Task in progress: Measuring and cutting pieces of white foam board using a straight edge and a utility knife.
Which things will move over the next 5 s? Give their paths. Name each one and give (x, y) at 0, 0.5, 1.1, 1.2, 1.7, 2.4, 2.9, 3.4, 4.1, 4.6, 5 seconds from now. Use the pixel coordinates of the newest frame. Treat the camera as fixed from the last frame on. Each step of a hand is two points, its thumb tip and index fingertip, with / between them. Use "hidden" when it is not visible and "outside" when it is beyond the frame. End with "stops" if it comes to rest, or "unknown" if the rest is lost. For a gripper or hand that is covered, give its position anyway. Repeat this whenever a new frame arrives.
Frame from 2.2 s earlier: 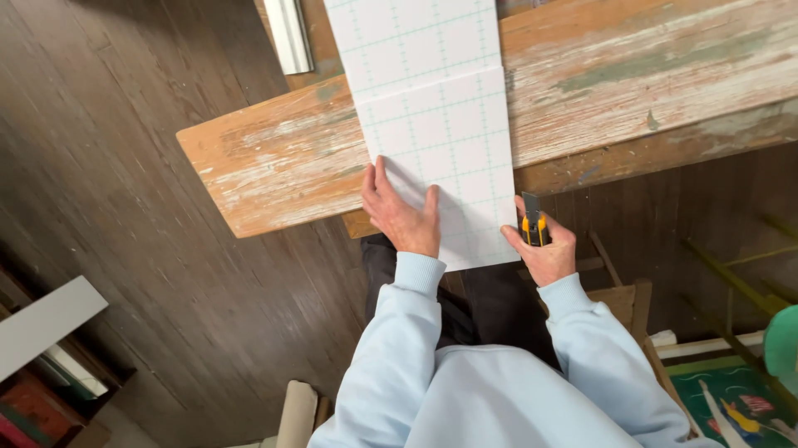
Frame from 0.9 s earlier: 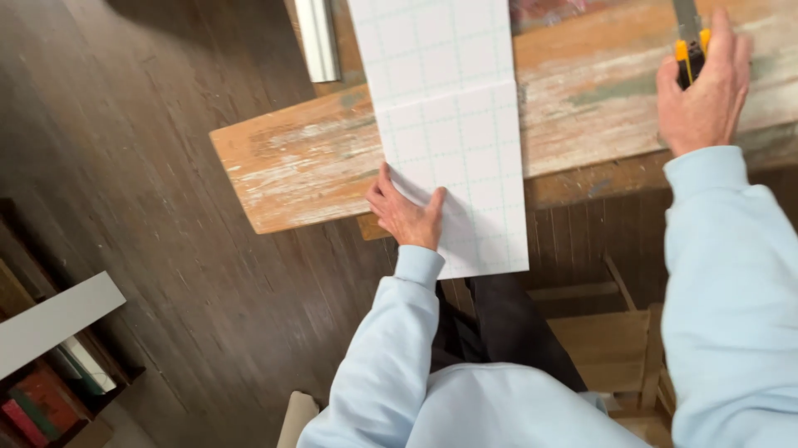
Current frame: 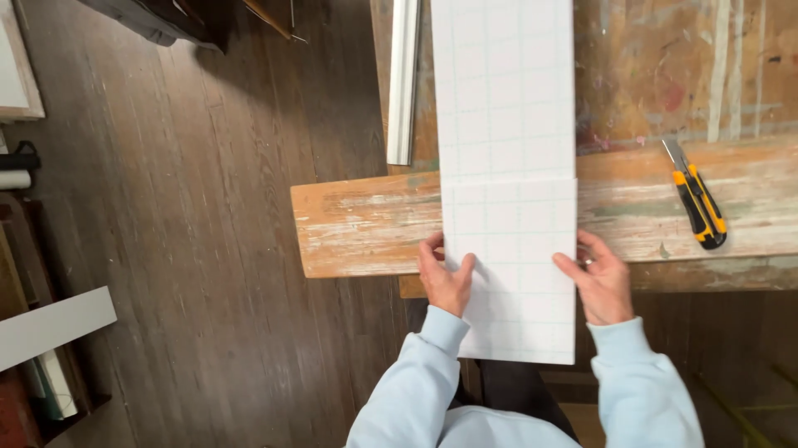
long white gridded foam board: (507, 131) outside outside outside outside outside outside outside outside outside (627, 43)
short white gridded foam board: (511, 271) (593, 2) outside outside outside outside outside (544, 83) (541, 148) (558, 173) (566, 212)
left hand: (471, 256)/(441, 234) (521, 11)/outside outside outside outside (523, 1)/outside outside (472, 64)/outside (475, 115)/(447, 62) (493, 148)/(454, 90) (520, 217)/(495, 156)
right hand: (557, 259)/(567, 232) (639, 18)/outside (626, 11)/outside (628, 11)/outside outside outside outside (604, 31)/(630, 11) (626, 114)/(613, 102) (632, 151)/(672, 83) (625, 189)/(680, 126)

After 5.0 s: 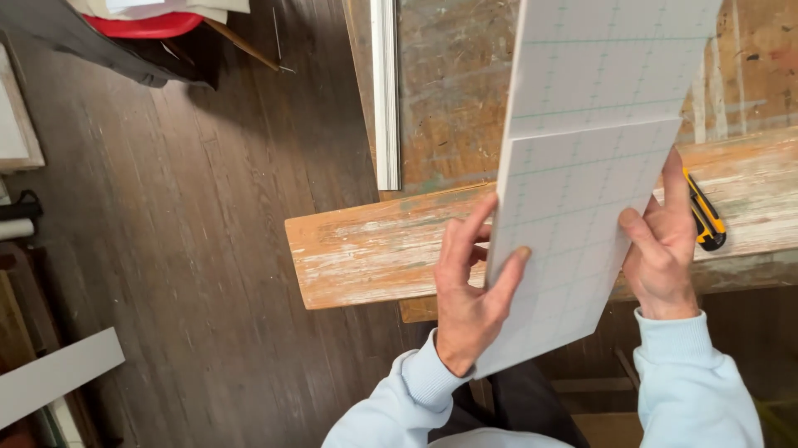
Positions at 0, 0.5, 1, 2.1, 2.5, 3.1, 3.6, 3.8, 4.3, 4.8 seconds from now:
long white gridded foam board: (611, 75) (583, 87) (612, 86) outside outside outside outside outside outside (517, 5)
short white gridded foam board: (567, 243) (573, 244) (580, 216) (521, 30) (516, 21) (572, 14) (536, 60) (521, 70) (509, 70) (518, 59)
metal straight edge: (385, 81) (385, 81) (385, 81) (321, 32) (429, 114) stops
left hand: (520, 253)/(490, 195) (552, 251)/(520, 174) (544, 192)/(513, 114) (427, 95)/(402, 57) (495, 15)/outside (487, 18)/(467, 6) (453, 75)/(438, 43) (454, 82)/(442, 63) (444, 79)/(426, 52) (446, 74)/(414, 42)
right hand: (625, 213)/(673, 147) (614, 195)/(631, 133) (637, 174)/(663, 114) outside outside outside (574, 63)/(585, 41) (558, 73)/(569, 40) (544, 75)/(550, 40) (545, 68)/(548, 54)

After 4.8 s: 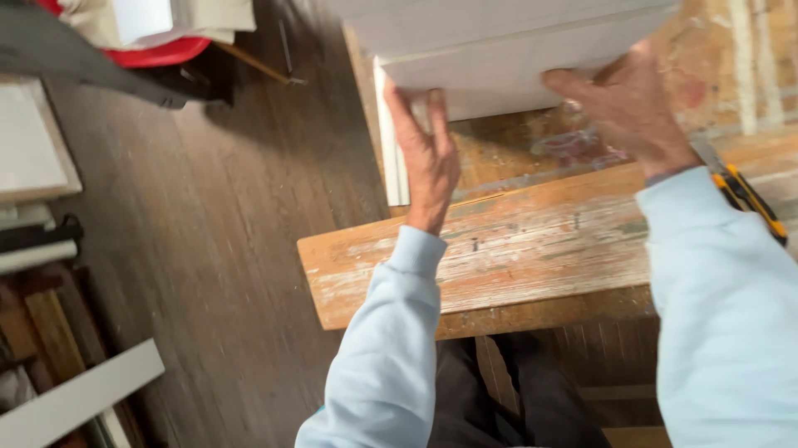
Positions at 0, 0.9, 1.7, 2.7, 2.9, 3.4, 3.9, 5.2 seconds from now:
long white gridded foam board: (505, 15) (516, 5) (514, 90) (523, 121) (511, 165) (504, 166) (500, 164) (492, 137)
short white gridded foam board: (511, 72) (534, 132) (547, 195) (539, 265) (530, 294) (526, 291) (528, 287) (545, 280)
left hand: (435, 95)/(397, 64) (438, 97)/(360, 38) (451, 129)/(415, 88) (487, 248)/(446, 205) (485, 276)/(450, 240) (481, 271)/(449, 238) (485, 270)/(442, 236) (532, 283)/(521, 234)
right hand: (542, 79)/(545, 63) (575, 65)/(598, 5) (584, 109)/(577, 101) (567, 240)/(585, 187) (556, 271)/(580, 220) (547, 269)/(583, 216) (544, 265)/(578, 215) (543, 92)/(540, 80)

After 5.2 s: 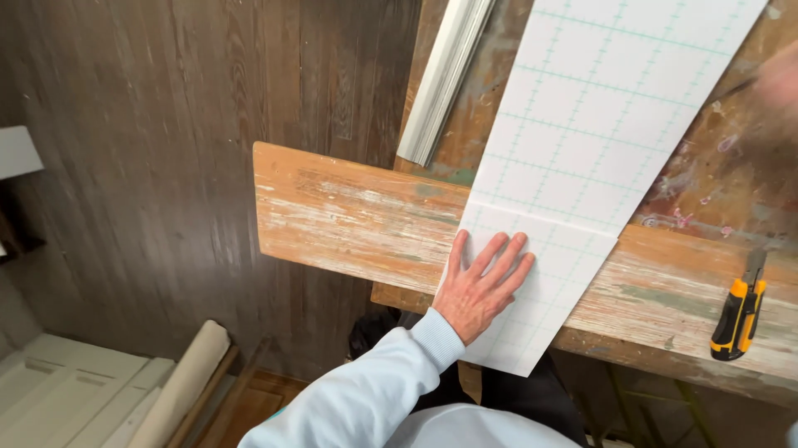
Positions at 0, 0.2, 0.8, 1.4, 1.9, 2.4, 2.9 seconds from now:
black pen with red top: (738, 87) (594, 172) (533, 193) (525, 203) (524, 200) (553, 208) (693, 255)
left hand: (506, 299)/(528, 254) (498, 291)/(522, 252) (502, 285)/(518, 253) (503, 285)/(518, 253) (502, 286)/(518, 256) (498, 284)/(520, 256) (502, 299)/(522, 256)
right hand: (678, 121)/(687, 101) (543, 193)/(544, 179) (490, 201)/(485, 191) (484, 206)/(476, 195) (484, 206)/(477, 197) (512, 213)/(505, 202) (640, 255)/(640, 239)

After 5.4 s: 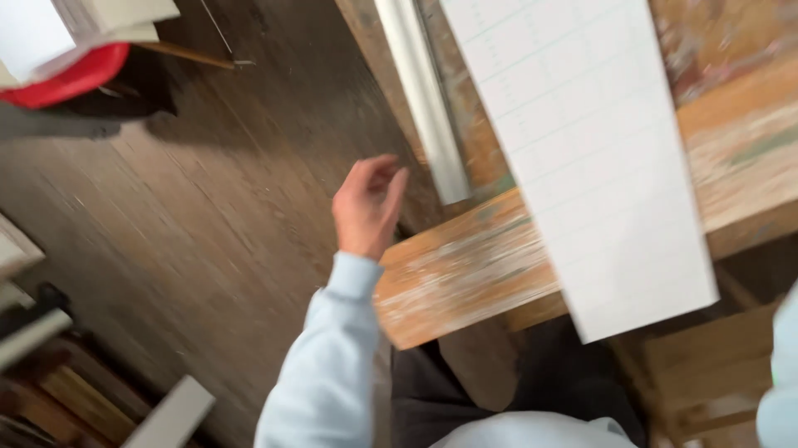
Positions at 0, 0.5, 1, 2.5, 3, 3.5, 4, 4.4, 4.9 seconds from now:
long white gridded foam board: (580, 118) (555, 138) (578, 186) (550, 192) stops
metal straight edge: (420, 93) (385, 58) (322, 52) (559, 185) (552, 179) (551, 175) (549, 181) (546, 183) (541, 183)
left hand: (405, 176)/(393, 163) (428, 143)/(380, 94) (352, 149)/(311, 105) (551, 203)/(620, 169) (550, 209)/(603, 170) (548, 207)/(606, 165) (528, 224)/(610, 166) (525, 221)/(609, 166) (513, 218)/(601, 165)

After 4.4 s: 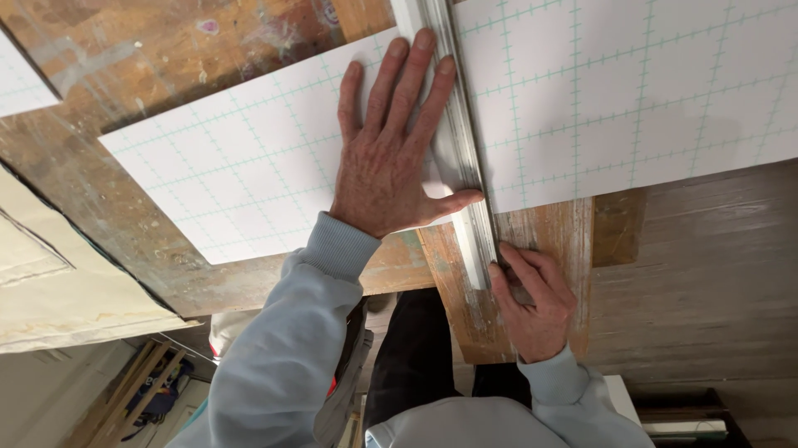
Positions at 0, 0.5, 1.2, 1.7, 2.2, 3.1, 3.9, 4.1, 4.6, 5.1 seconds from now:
metal straight edge: (456, 134) (457, 136) (455, 171) (455, 169) (457, 169) (456, 168) (448, 122) (452, 122) stops
left hand: (489, 199)/(443, 63) (482, 204)/(443, 67) (436, 74)/outside (448, 75)/(415, 4) (449, 75)/(420, 2) (448, 75)/(424, 6) (473, 166)/(443, 72) (480, 171)/(452, 72) (484, 175)/(447, 71) (486, 177)/(447, 71)
right hand: (493, 267)/(505, 244) (490, 268)/(503, 244) (497, 316)/(509, 297) (497, 315)/(509, 297) (498, 315)/(509, 296) (496, 313)/(508, 294) (486, 252)/(496, 230) stops

